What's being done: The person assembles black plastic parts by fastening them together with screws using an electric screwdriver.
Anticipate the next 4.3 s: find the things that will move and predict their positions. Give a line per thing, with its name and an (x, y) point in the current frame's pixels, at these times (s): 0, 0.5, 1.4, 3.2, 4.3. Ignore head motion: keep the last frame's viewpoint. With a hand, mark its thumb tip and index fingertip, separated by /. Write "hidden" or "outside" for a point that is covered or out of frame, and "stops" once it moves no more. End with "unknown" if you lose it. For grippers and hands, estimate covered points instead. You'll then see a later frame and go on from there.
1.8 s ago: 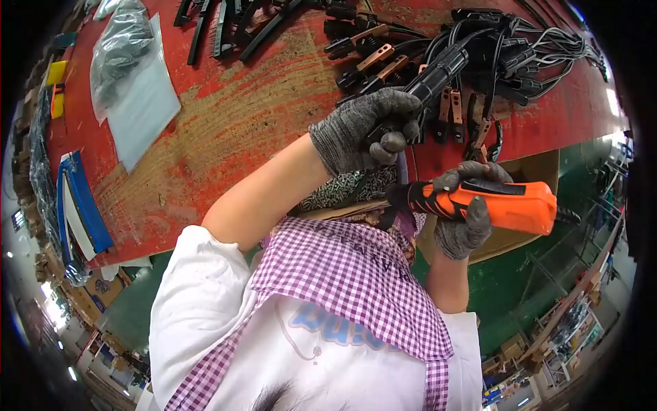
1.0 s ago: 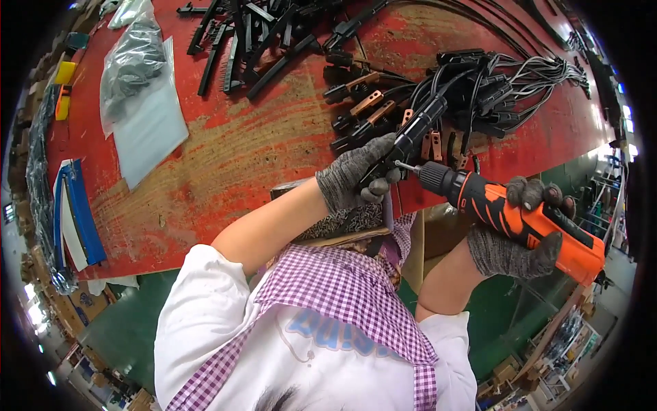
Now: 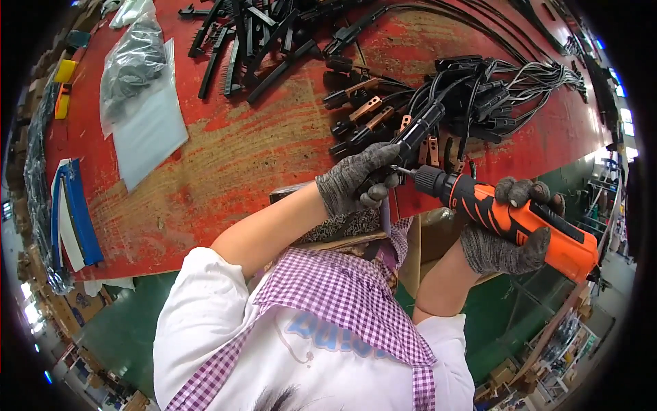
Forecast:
orange and black electric screwdriver: (510, 218) (509, 207) (521, 285) (513, 212) (476, 201)
black electrode holder with cable: (407, 144) (407, 143) (418, 122) hidden hidden
black electrode holder with cable: hidden hidden hidden (496, 111) (468, 119)
left hand: (395, 147)/(400, 161) (394, 152)/(396, 159) (398, 148)/(399, 123) (486, 82)/(477, 91) (453, 125)/(451, 138)
right hand: (544, 242)/(560, 195) (517, 231)/(541, 174) (544, 309)/(563, 294) (517, 224)/(507, 191) (479, 204)/(471, 174)

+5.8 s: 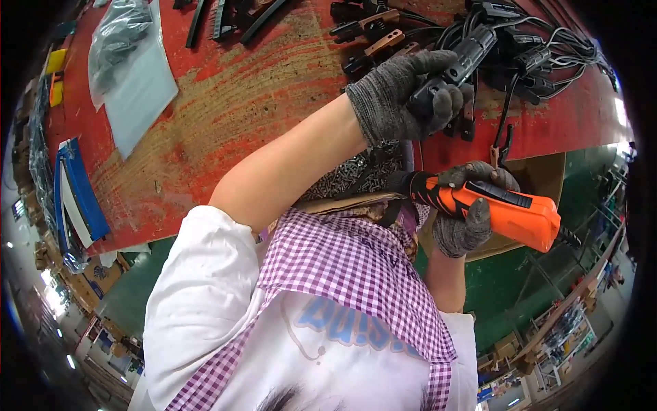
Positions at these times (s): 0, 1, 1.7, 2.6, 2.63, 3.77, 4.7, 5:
orange and black electric screwdriver: (483, 206) (523, 239) (587, 219) (590, 212) (593, 211) (560, 252) (512, 208) (515, 209)
black electrode holder with cable: (454, 72) (461, 73) (465, 77) (464, 76) (464, 77) outside outside outside
black electrode holder with cable: (532, 60) (532, 60) (532, 60) (532, 60) (532, 60) (532, 60) (531, 78) (549, 112)
left hand: (447, 57)/(470, 83) (458, 65)/(462, 92) (450, 70)/(459, 92) (454, 72)/(458, 91) (455, 74)/(458, 92) outside (483, 152)/(478, 153) (519, 114)/(501, 92)
right hand: (479, 208)/(496, 172) (549, 278)/(572, 225) unknown

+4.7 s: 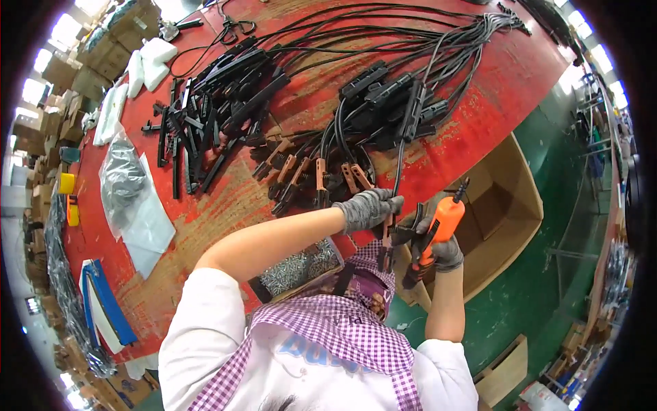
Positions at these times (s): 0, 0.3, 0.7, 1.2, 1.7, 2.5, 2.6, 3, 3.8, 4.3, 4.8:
orange and black electric screwdriver: (435, 234) (428, 234) (434, 237) (406, 223) (397, 227) (370, 252) (370, 251) (367, 249) (417, 231) (418, 220) (419, 224)
black electrode holder with cable: (411, 118) (426, 138) (423, 139) (375, 159) (346, 177) stops
left hand: (396, 206)/(396, 208) (416, 155)/(398, 147) (427, 148)/(422, 157) (388, 173)/(383, 184) (330, 161)/(347, 179) (320, 187)/(332, 195) (320, 187)/(329, 198) (319, 184)/(330, 198) (316, 185)/(326, 198) (323, 194)/(332, 191) (324, 194)/(332, 191)
right hand: (431, 244)/(419, 226) (425, 249)/(414, 223) (428, 254)/(417, 228) (407, 229)/(396, 207) (402, 222)/(395, 198) (362, 256)/(374, 222) (362, 255)/(374, 222) (361, 253)/(372, 217) (476, 265)/(478, 204) (468, 245)/(474, 182) (468, 246)/(473, 182)

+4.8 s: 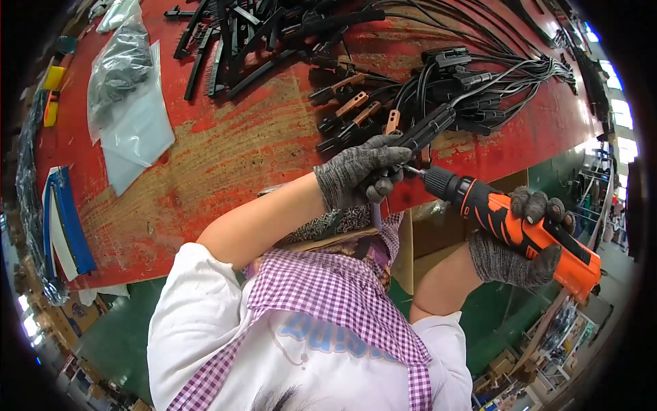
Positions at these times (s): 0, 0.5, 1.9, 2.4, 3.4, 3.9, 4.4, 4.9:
orange and black electric screwdriver: (517, 227) (520, 229) (498, 234) (478, 224) (454, 189) (479, 203) (458, 199) (477, 216)
black electrode holder with cable: hidden hidden hidden (456, 130) (462, 73) (474, 113) (443, 127) (402, 127)
left hand: (407, 152)/(407, 151) (402, 144)/(404, 157) (422, 120)/(423, 116) (438, 148)/(461, 137) (429, 63)/(421, 58) (447, 103)/(460, 122) (451, 136)/(447, 159) (389, 99)/(419, 124)
right hand: (555, 263)/(569, 217) (539, 264)/(566, 218) (511, 235)/(510, 211) (487, 222)/(483, 203) (449, 187)/(437, 165) (471, 222)/(461, 186) (455, 204)/(448, 178) (495, 220)/(485, 191)

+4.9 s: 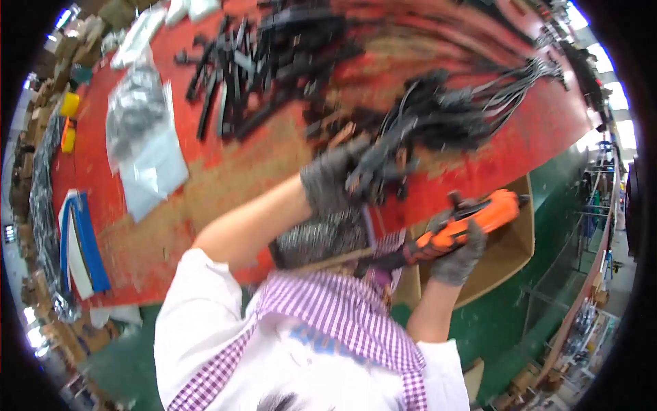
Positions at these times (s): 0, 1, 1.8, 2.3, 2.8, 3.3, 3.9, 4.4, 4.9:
orange and black electric screwdriver: (460, 228) (422, 249) (429, 253) (432, 252) (430, 252) (418, 253) (483, 261) (485, 227) (487, 230)
left hand: (367, 133)/(397, 151) (373, 163)/(382, 175) (370, 164)/(386, 178) (372, 163)/(386, 182) (372, 163)/(384, 183) (373, 164)/(384, 183) (366, 158)/(388, 176) (369, 166)/(380, 184) (373, 174)/(378, 177)
right hand: (476, 228)/(466, 204) (417, 252)/(431, 226) (432, 258)/(445, 230) (439, 256)/(451, 228) (432, 255)/(447, 227) (409, 257)/(429, 229) (529, 291)/(541, 246) (525, 244)/(534, 205) (529, 250)/(540, 211)

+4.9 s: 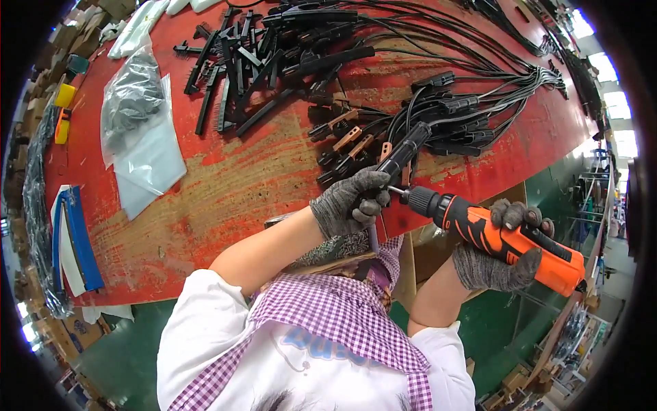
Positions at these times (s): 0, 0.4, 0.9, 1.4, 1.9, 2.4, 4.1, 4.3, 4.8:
orange and black electric screwdriver: (497, 238) (494, 236) (495, 237) (495, 236) (501, 227) (484, 209) (477, 251) (475, 260) (461, 231)
black electrode holder with cable: hidden hidden hidden hidden hidden hidden (403, 154) (406, 148) (454, 172)
left hand: (382, 175)/(386, 178) (380, 169)/(387, 182) (384, 172)/(390, 181) (377, 164)/(390, 186) (388, 175)/(396, 181) (384, 181)/(386, 186) (406, 185)/(412, 177) (407, 174)/(416, 168) (439, 204)/(454, 200)
right hand: (536, 259)/(547, 222) (529, 255)/(542, 218) (531, 261)/(543, 216) (527, 256)/(542, 214) (500, 250)/(525, 195) (465, 224)/(490, 187) (484, 253)/(486, 232) (481, 259)/(485, 241) (470, 231)/(458, 208)

